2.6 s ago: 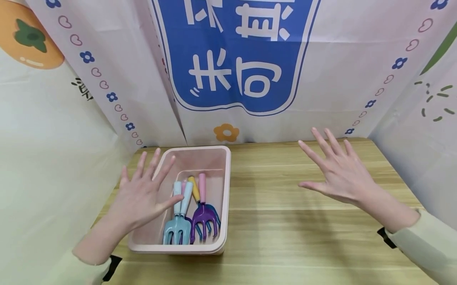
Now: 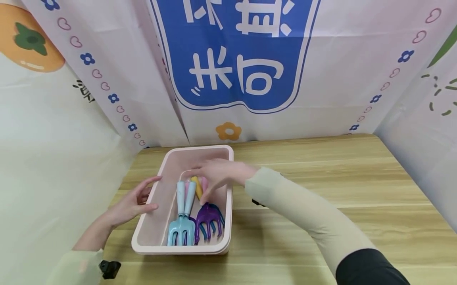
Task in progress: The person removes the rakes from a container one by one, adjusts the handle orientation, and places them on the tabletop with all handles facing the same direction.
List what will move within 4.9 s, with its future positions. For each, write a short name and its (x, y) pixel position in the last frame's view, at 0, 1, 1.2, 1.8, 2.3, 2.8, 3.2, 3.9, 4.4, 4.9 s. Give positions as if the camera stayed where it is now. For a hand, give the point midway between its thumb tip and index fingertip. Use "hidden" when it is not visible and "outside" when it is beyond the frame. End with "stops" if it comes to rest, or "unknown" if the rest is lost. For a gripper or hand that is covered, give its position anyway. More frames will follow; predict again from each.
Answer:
purple rake with pink handle: (206, 205) (207, 205) (210, 205) (217, 204) (216, 204) (208, 193) (212, 180) (240, 156) (260, 154) (271, 157)
right hand: (185, 191) (191, 194) (193, 191) (204, 197) (211, 195) (208, 185) (213, 174) (244, 158) (259, 158) (268, 161)

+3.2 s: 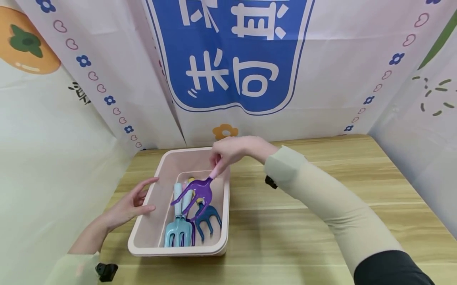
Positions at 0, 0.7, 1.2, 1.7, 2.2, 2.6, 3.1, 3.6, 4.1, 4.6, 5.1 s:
purple rake with pink handle: (208, 180) (237, 157) (256, 155) (268, 157) (269, 162) (267, 165) (266, 167) (264, 169) (262, 170) stops
right hand: (210, 175) (240, 159) (255, 159) (264, 162) (264, 163) (261, 167) (261, 168) (260, 171) (257, 173) (253, 172) (251, 170)

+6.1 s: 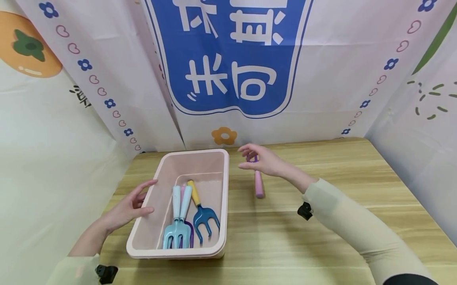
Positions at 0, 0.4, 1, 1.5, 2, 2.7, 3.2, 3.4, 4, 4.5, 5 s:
dark blue rake with yellow handle: (199, 206) (199, 206) (199, 206) (199, 206) (199, 206) (203, 205) (213, 209) stops
right hand: (232, 160) (212, 161) (186, 183) (178, 197) (180, 206) (186, 207) (195, 208) (199, 208) (202, 206) (205, 201) (206, 201)

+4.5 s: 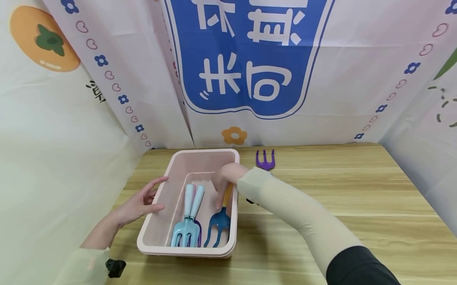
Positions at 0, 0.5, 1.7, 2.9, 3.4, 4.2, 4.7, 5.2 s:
dark blue rake with yellow handle: (224, 208) (223, 210) (222, 182) (273, 166) (286, 169) (294, 171) (297, 169) (293, 172)
right hand: (215, 200) (216, 201) (222, 179) (271, 169) (281, 171) (288, 173) stops

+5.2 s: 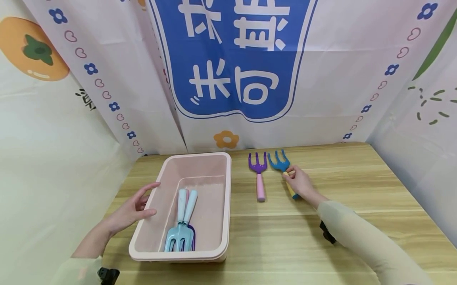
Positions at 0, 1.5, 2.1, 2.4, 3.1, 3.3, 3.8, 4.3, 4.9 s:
right hand: (279, 173) (273, 166) (250, 161) (229, 161) (193, 170) (189, 175) (184, 186) (178, 198) (173, 211)

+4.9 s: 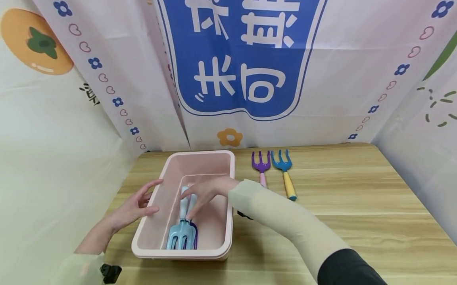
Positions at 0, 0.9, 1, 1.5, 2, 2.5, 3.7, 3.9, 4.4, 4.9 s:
light blue rake: (183, 220) (195, 222) (195, 221) (199, 222) (200, 220) (203, 218) (200, 204) (201, 198) (213, 184) (236, 176)
light blue rake: (189, 221) (202, 223) stops
right hand: (177, 209) (186, 214) (189, 214) (193, 217) (201, 215) (204, 212) (202, 199) (203, 193) (218, 181) (241, 175)

